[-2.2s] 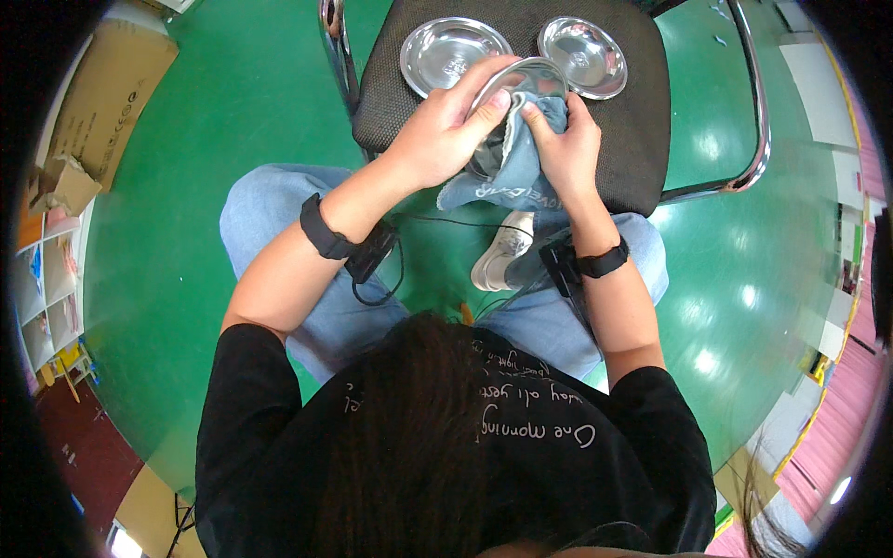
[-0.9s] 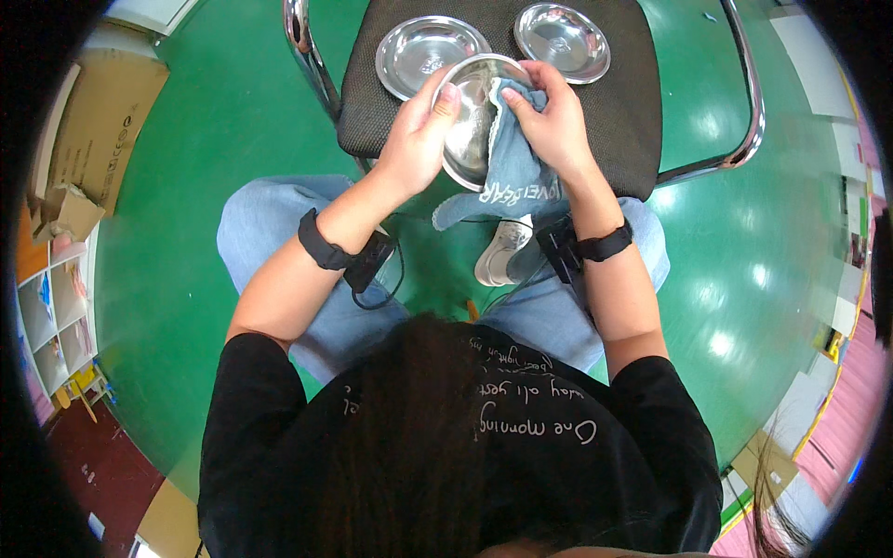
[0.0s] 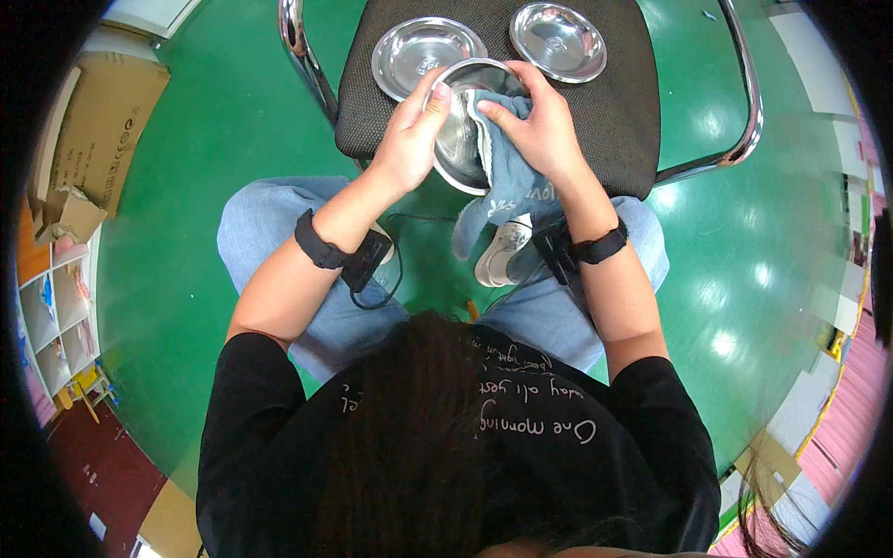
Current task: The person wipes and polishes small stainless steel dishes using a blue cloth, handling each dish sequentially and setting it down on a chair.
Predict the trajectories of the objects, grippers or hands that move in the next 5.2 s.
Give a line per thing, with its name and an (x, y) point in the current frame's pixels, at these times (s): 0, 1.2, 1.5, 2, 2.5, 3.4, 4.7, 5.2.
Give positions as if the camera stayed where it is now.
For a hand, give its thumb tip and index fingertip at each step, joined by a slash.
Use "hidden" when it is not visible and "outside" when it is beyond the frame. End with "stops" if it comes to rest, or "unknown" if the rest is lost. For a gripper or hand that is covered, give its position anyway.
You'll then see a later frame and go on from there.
blue cloth: (508, 170) (517, 166) (528, 173) (524, 171) (529, 150) (514, 157) (517, 153) (497, 150)
small stainless steel dish: (481, 126) (469, 111) (489, 136) (483, 134) (482, 91) (485, 100) (496, 89) (494, 84)
left hand: (441, 81)/(463, 69) (427, 59)/(451, 46) (461, 85)/(478, 74) (467, 98)/(470, 79) (444, 70)/(440, 51) (442, 80)/(449, 44) (445, 73)/(442, 42) (443, 80)/(436, 49)
right hand: (476, 116)/(504, 66) (499, 117)/(510, 74) (504, 104)/(518, 88) (506, 101)/(519, 86) (545, 73)/(529, 70) (499, 119)/(497, 102) (514, 101)/(511, 87) (505, 100)/(508, 82)

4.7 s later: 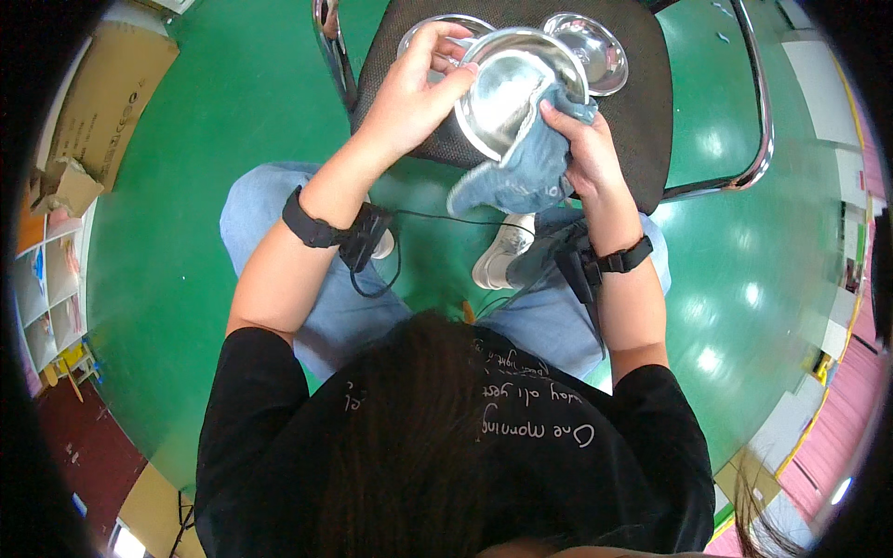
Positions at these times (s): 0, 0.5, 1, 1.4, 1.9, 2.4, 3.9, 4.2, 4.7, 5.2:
blue cloth: (534, 160) (514, 156) (522, 164) (528, 184) (535, 161) (523, 159) (531, 150) (514, 164) (541, 156) (576, 150)
small stainless steel dish: (520, 95) (519, 90) (515, 105) (487, 160) (520, 98) (525, 91) (486, 70) (494, 47) (541, 48) (590, 54)
left hand: (473, 73)/(473, 42) (468, 80)/(464, 48) (471, 80)/(480, 50) (464, 132)/(492, 103) (487, 85)/(472, 57) (474, 88)/(469, 57) (444, 61)/(436, 35) (475, 72)/(446, 36) (486, 89)/(484, 68) (433, 73)/(400, 86)
right hand: (537, 109)/(533, 94) (528, 107)/(530, 88) (523, 122)/(521, 106) (506, 163)/(506, 147) (543, 105)/(543, 92) (536, 106)/(537, 94) (540, 93)/(539, 89) (508, 111)/(507, 108) (584, 87)/(578, 90) (622, 81)/(620, 86)

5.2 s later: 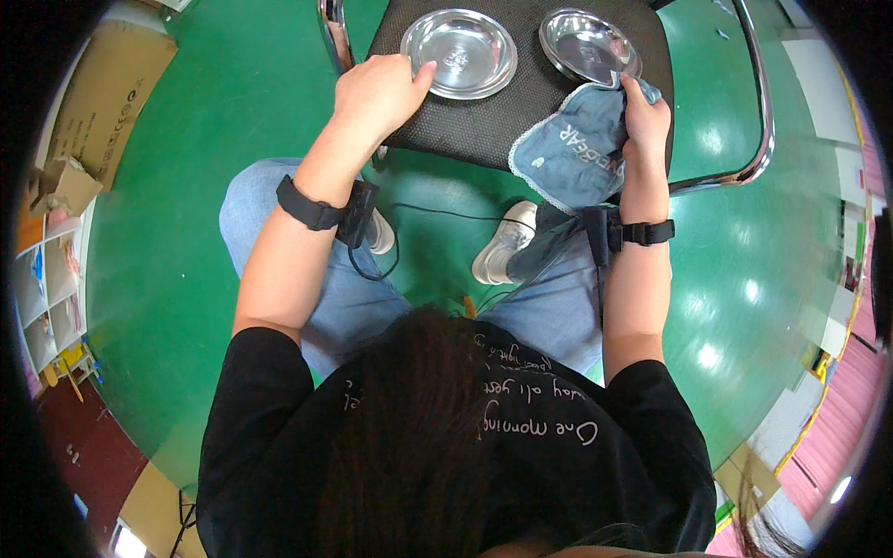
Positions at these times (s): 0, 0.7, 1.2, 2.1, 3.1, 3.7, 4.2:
blue cloth: (576, 145) (577, 140) (560, 129) (539, 116) (499, 125) (503, 137) (508, 134)
small stainless steel dish: (590, 49) (569, 44) stops
small stainless steel dish: (459, 52) (454, 54) (481, 45) (446, 28) (448, 31) (469, 50) (451, 65)
left hand: (433, 68)/(400, 82) (422, 66)/(393, 69) (436, 46)/(422, 28) (431, 62)/outside (440, 93)/(408, 23) (438, 99)/(437, 23) (408, 101)/(447, 40)
right hand: (623, 76)/(621, 82) (651, 72)/(634, 79) (560, 79)/(620, 51) (571, 58)/(682, 27) (536, 56)/(516, 53) (511, 69)/(520, 73) (507, 76)/(531, 81)

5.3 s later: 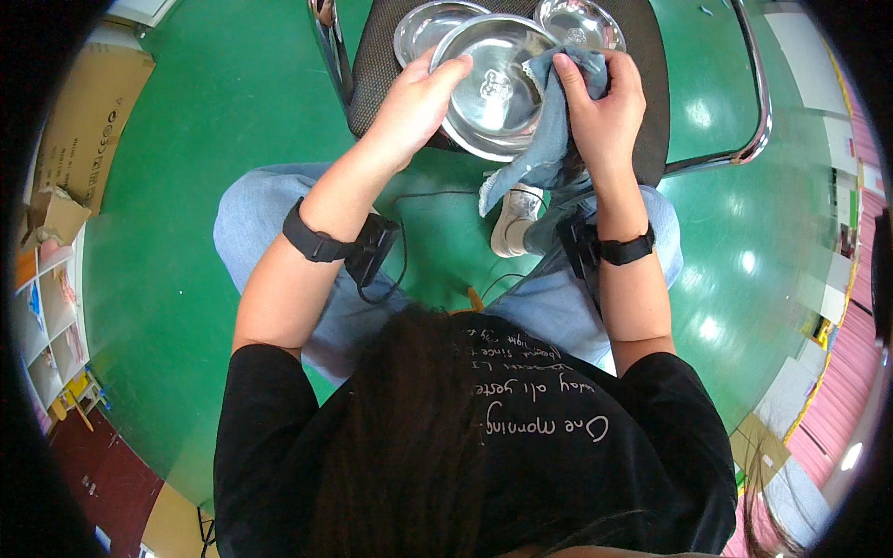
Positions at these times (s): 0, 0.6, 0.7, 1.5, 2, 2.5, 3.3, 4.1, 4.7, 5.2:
blue cloth: (553, 119) (532, 102) (530, 100) (486, 93) (495, 90) (471, 92) (506, 74) (524, 99) (528, 110) (529, 106)
small stainless steel dish: (500, 86) (493, 84) (495, 89) (459, 82) (485, 104) (456, 95) (482, 97) (489, 102) (496, 109) (509, 70)
left hand: (479, 56)/(479, 50) (449, 43)/(472, 60) (450, 45)/(474, 63) (421, 28)/(433, 50) (454, 49)/(468, 71) (425, 32)/(435, 42) (447, 46)/(463, 59) (456, 54)/(473, 38) (476, 77)/(479, 44) (462, 80)/(453, 44)
right hand: (551, 61)/(586, 65) (498, 105)/(506, 75) (499, 106)/(504, 69) (486, 140)/(452, 124) (496, 114)/(472, 76) (469, 148)/(433, 128) (501, 95)/(503, 40) (510, 84)/(549, 38) (526, 77)/(537, 66) (548, 69)/(551, 63)

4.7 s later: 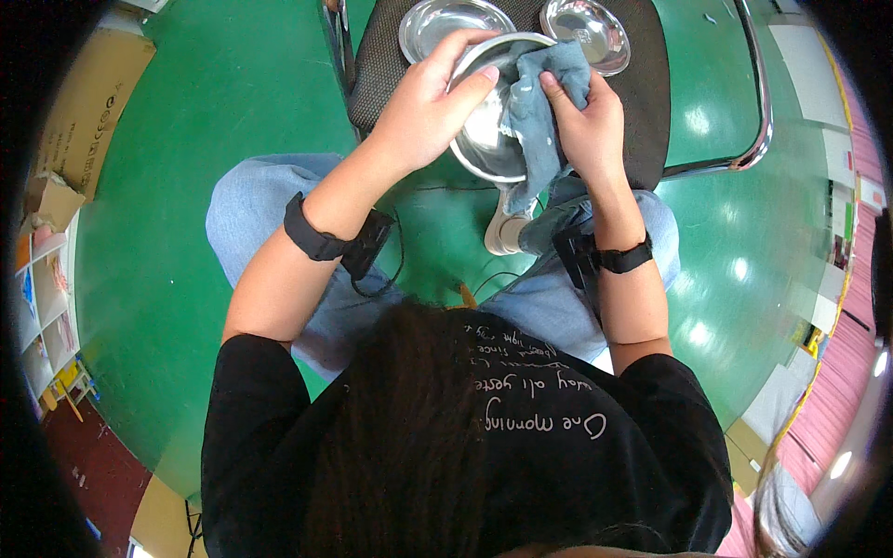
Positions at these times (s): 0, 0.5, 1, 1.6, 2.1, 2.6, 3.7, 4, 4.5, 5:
blue cloth: (539, 112) (540, 108) (551, 114) (503, 161) (537, 111) (533, 121) (526, 134) (530, 128) (554, 111) (550, 126)
small stainless steel dish: (509, 107) (523, 70) (530, 82) (480, 185) (523, 68) (520, 84) (506, 136) (510, 127) (516, 119) (516, 127)
left hand: (494, 73)/(496, 42) (477, 77)/(470, 40) (482, 75)/(484, 35) (461, 156)/(478, 147) (483, 68)/(465, 28) (478, 74)/(477, 30) (487, 105)/(503, 85) (486, 96)/(498, 69) (487, 93)/(499, 58) (492, 97)/(506, 63)
right hand: (539, 78)/(550, 69) (561, 72)/(564, 67) (563, 79)/(580, 72) (496, 150)/(514, 123) (568, 68)/(576, 74) (542, 90)/(571, 74) (533, 100)/(564, 76) (545, 88)/(567, 79) (587, 70)/(585, 67) (589, 65)/(590, 60)

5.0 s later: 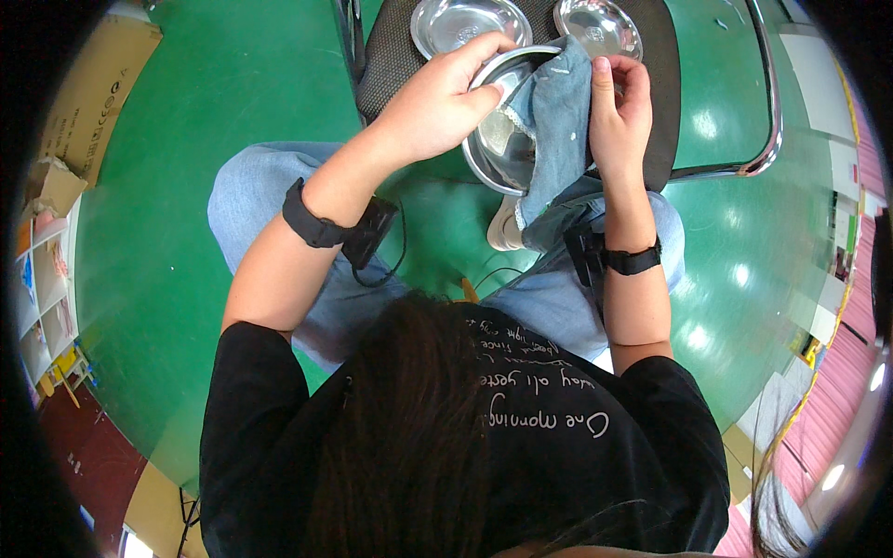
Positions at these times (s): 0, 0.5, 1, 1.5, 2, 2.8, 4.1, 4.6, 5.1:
blue cloth: (557, 121) (553, 122) (555, 138) (543, 137) (546, 115) (543, 153) (540, 115) (526, 130) (519, 169)
small stainless steel dish: (522, 120) (516, 113) (510, 124) (508, 112) (539, 74) (504, 135) (532, 67) (501, 103) (474, 163)
left hand: (498, 89)/(515, 55) (498, 79)/(514, 45) (498, 76)/(517, 45) (491, 65)/(503, 42) (501, 75)/(482, 40) (485, 106)/(502, 68) (486, 69)/(492, 16) (460, 82)/(483, 38) (454, 130)/(493, 97)
right hand: (598, 61)/(600, 57) (559, 97)/(553, 67) (570, 114)/(547, 88) (549, 101)/(536, 88) (569, 78)/(573, 69) (543, 116)/(534, 99) (567, 81)/(568, 68) (536, 100)/(533, 85) (515, 142)/(498, 126)

